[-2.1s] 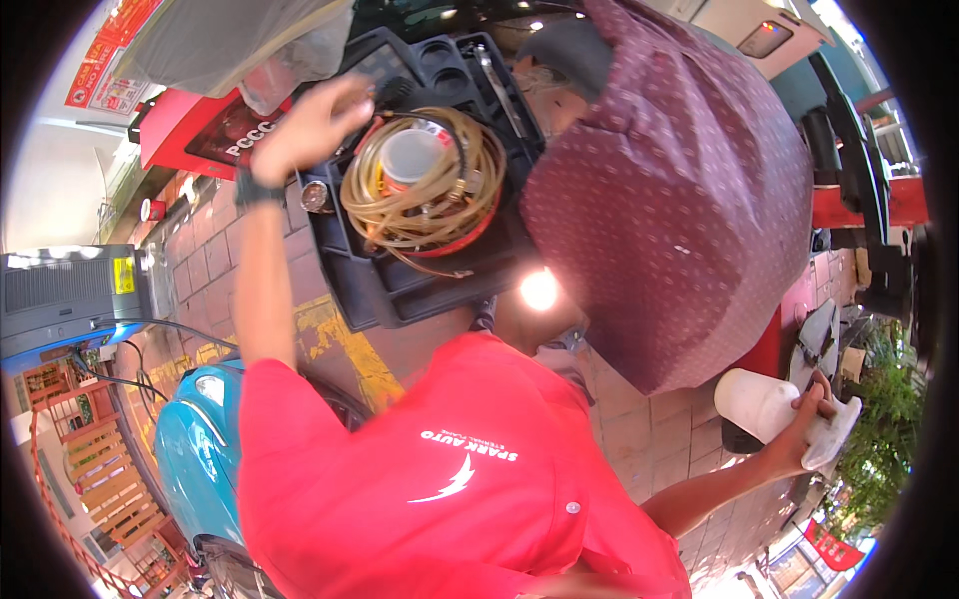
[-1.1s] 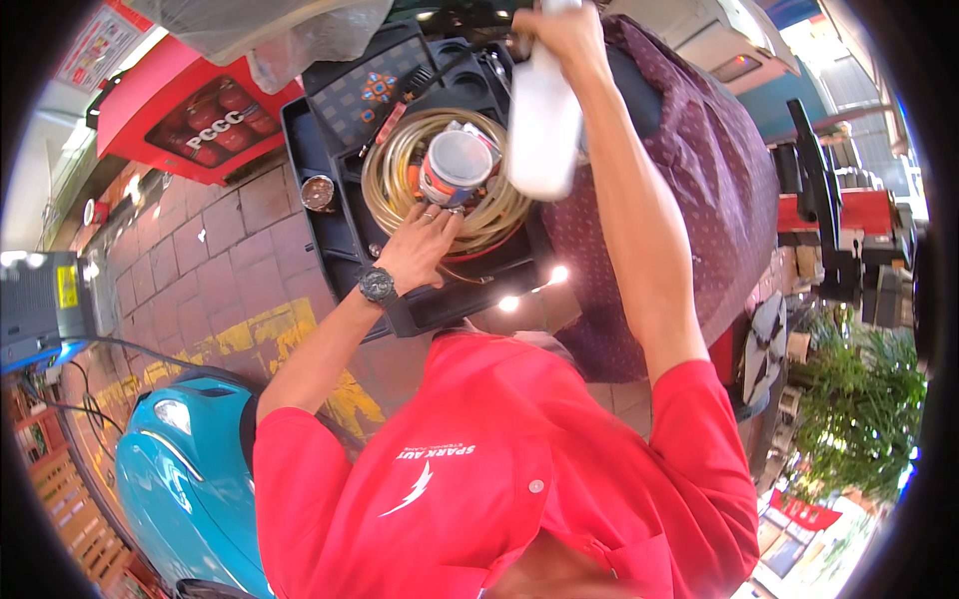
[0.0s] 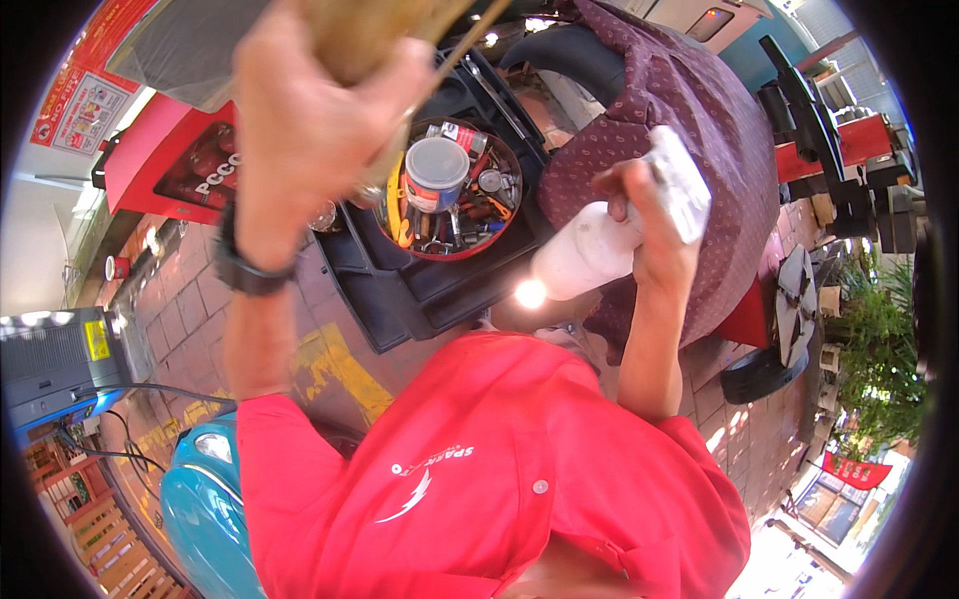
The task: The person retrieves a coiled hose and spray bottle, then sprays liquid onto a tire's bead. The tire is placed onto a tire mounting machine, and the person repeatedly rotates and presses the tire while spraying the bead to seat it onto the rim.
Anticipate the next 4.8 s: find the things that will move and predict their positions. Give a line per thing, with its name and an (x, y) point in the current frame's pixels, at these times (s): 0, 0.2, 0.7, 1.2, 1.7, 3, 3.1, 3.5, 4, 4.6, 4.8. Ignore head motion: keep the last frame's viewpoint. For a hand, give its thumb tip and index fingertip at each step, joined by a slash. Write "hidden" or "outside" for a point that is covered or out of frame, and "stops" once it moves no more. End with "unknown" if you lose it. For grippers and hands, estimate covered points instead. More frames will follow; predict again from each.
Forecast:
coiled translucent yellow air hose: (382, 45) (604, 150) (666, 258) (706, 341) (728, 365) (723, 406) (720, 430) (721, 481) (749, 465) (787, 440) (787, 427)
white spray bottle: (611, 237) (655, 280) (717, 356) (687, 388) (701, 403) (698, 445) (696, 466) (713, 514) (738, 515) (764, 523) (779, 515)
left hand: (387, 58)/(354, 8) (644, 241)/(656, 162) (674, 384)/(720, 322) (461, 118)/(414, 110) (457, 139)/(439, 120) (489, 173)/(476, 171) (467, 166)/(461, 153) (496, 149)/(465, 135) (779, 467)/(767, 472) (792, 456)/(793, 452) (790, 445)/(791, 440)
right hand: (623, 162)/(628, 135) (725, 225)/(687, 163) (706, 352)/(707, 307) (733, 435)/(759, 396) (750, 445)/(771, 409) (727, 495)/(747, 471) (713, 515)/(732, 492) (709, 535)/(721, 520) (738, 506)/(742, 505) (768, 522)/(761, 529) (783, 509)/(779, 515)

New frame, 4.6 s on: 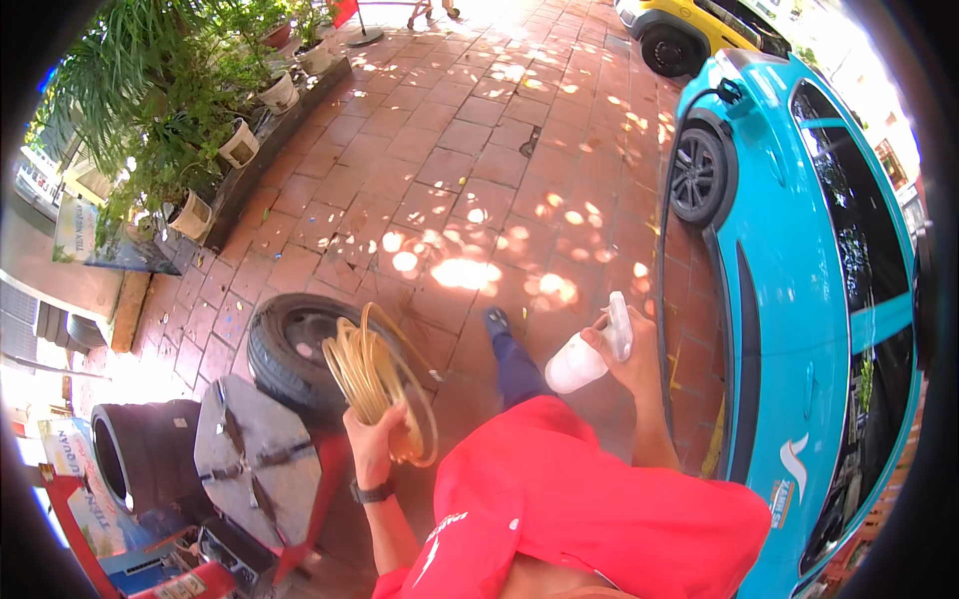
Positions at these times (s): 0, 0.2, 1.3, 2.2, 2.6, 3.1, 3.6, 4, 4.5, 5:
coiled translucent yellow air hose: (378, 382) (352, 332) (366, 304) (253, 244) (246, 249) (299, 201) (373, 178) (443, 174) (481, 212) (455, 252)
white spray bottle: (586, 355) (516, 209) (145, 328) (229, 495) hidden hidden hidden hidden hidden hidden
small red-handled valve core tool: hidden hidden hidden hidden hidden hidden (287, 249) (387, 330) stops
left hand: (398, 406)/(388, 404) (375, 355)/(366, 354) (361, 284)/(365, 287) (233, 228)/(254, 235) (224, 240)/(249, 243) (275, 190)/(297, 208) (359, 162)/(367, 164) (429, 161)/(438, 160) (468, 183)/(477, 187) (445, 224)/(453, 227)
right hand: (576, 338)/(597, 326) (495, 208)/(512, 199) (151, 305)/(152, 313) (223, 505)/(223, 500) (218, 308)/(224, 316) (281, 193)/(281, 200) (291, 265)/(294, 264) (382, 364)/(385, 358) stops

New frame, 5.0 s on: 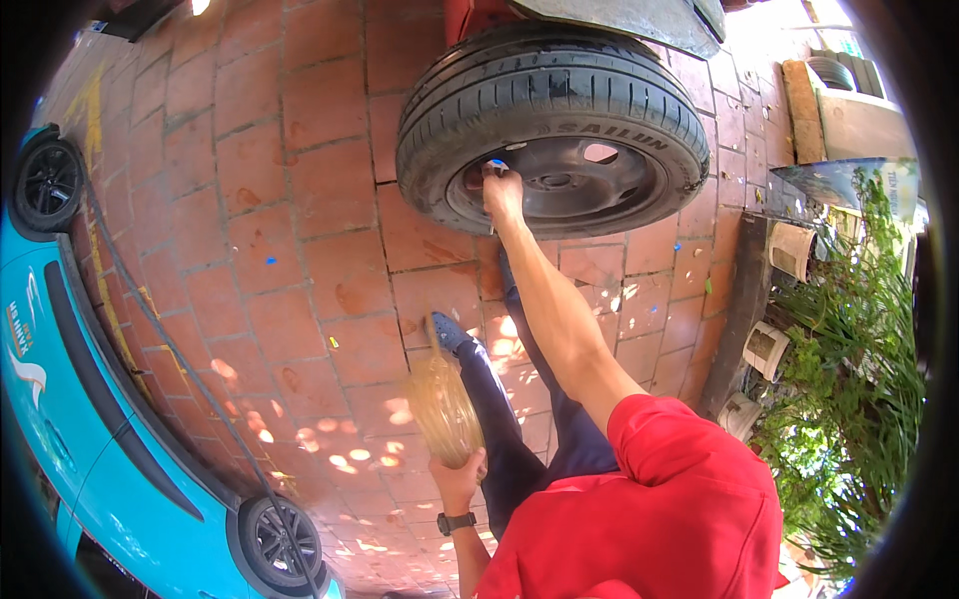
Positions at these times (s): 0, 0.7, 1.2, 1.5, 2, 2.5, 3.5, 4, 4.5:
coiled translucent yellow air hose: (445, 412) (452, 433) (446, 418) (431, 379) (425, 331) (456, 327) (473, 387) (475, 380) (470, 390)
small red-handled valve core tool: (493, 220) (475, 212) (478, 212) (482, 206) (482, 209) (481, 311) (490, 185) stops
left hand: (479, 448)/(466, 447) (480, 461)/(470, 460) (468, 441)/(413, 431) (430, 405)/(383, 394) (422, 351)/(420, 350) (461, 325)/(455, 319) (461, 382)/(460, 381) (464, 379)/(462, 379) (460, 388)/(456, 386)
right hand: (483, 164)/(483, 177) (483, 168)/(476, 169) (482, 168)/(483, 170) (480, 166)/(483, 167) (477, 168)/(478, 169) (458, 313)/(472, 337) (488, 188)/(479, 179) (485, 187)/(479, 177) (488, 188)/(481, 200)

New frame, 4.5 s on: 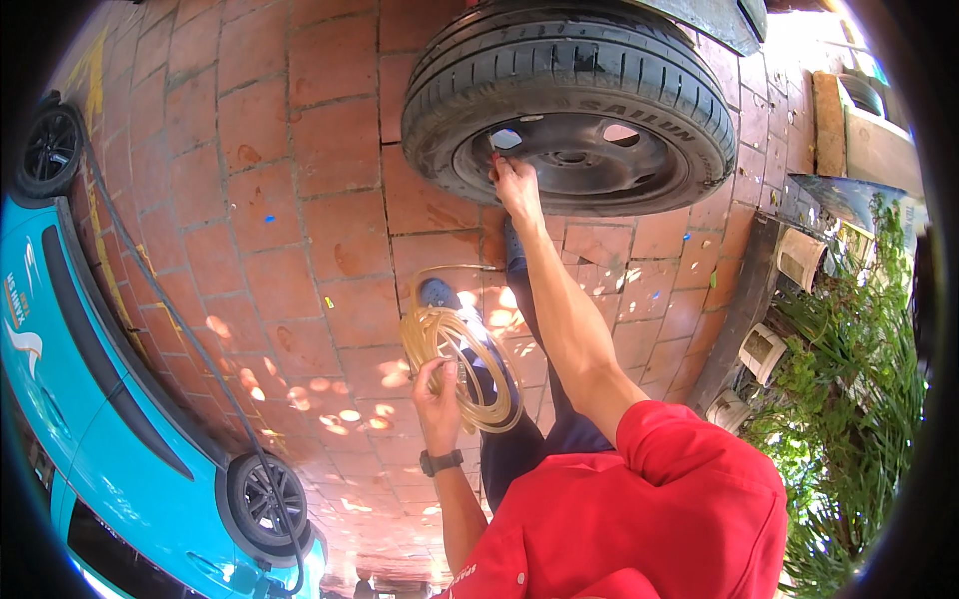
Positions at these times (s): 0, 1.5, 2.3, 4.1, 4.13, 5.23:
coiled translucent yellow air hose: (462, 367) (459, 379) (460, 386) (473, 390) (475, 389) (717, 333)
small red-handled valve core tool: (498, 159) (499, 164) (498, 160) (491, 175) (489, 189) (734, 321)
left hand: (451, 364)/(448, 361) (449, 379)/(448, 376) (447, 388)/(446, 384) (453, 390)/(452, 386) (457, 390)/(456, 386) (728, 339)/(713, 339)
right hand: (498, 157)/(489, 169) (499, 150)/(495, 164) (493, 152)/(503, 150) (485, 164)/(486, 172) (482, 186)/(483, 192) (729, 309)/(729, 324)

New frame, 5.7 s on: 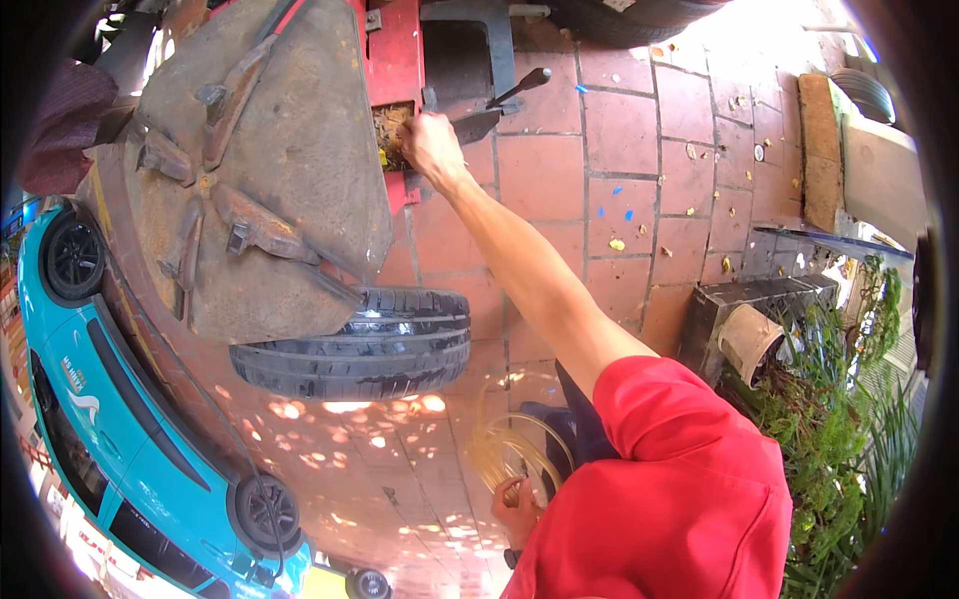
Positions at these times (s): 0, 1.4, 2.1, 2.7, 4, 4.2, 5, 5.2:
coiled translucent yellow air hose: (517, 457) (544, 480) (573, 592) outside outside outside stops
left hand: (526, 483)/(520, 481) (554, 490)/(545, 487) (597, 577)/(593, 581) (622, 586)/(620, 581) outside outside stops
right hand: (399, 131)/(411, 135) (514, 279)/(518, 269) outside/(585, 591) outside outside outside outside outside

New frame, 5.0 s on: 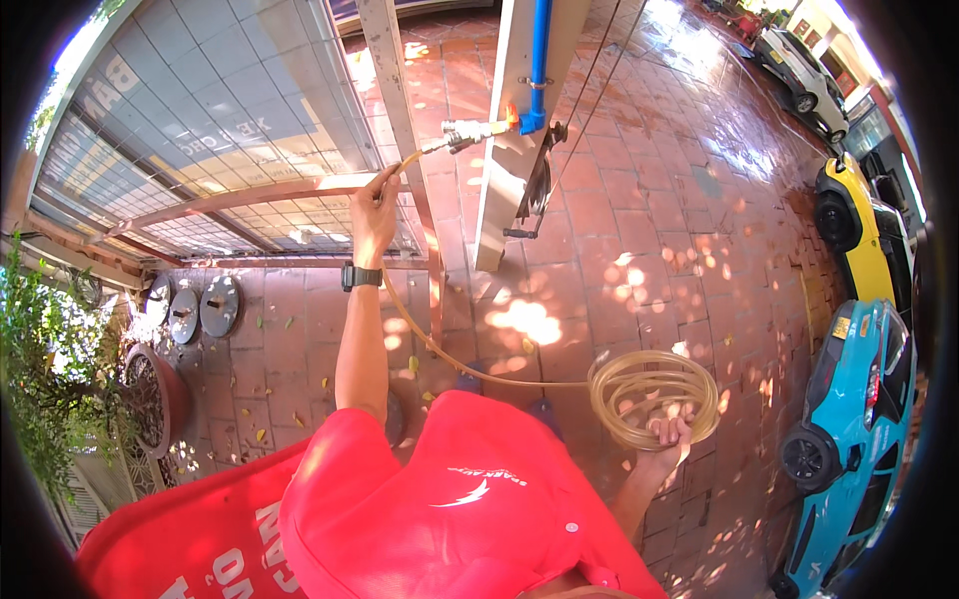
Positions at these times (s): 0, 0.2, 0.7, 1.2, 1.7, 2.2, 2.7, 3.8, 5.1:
coiled translucent yellow air hose: (653, 398) (654, 397) (654, 381) (654, 344) (641, 438) (636, 500) (654, 581) (639, 598) outside
left hand: (396, 175)/(394, 164) (394, 171)/(393, 160) (423, 151)/(417, 148) (432, 154)/(428, 150) (438, 179)/(434, 170) (489, 105)/(500, 90) (499, 116)/(485, 108) (621, 532)/(632, 535) outside
right hand: (679, 420)/(688, 417) (674, 417)/(682, 413) (665, 411)/(670, 404) (664, 374)/(668, 370) (712, 459)/(699, 464) (683, 547)/(671, 544) outside outside outside

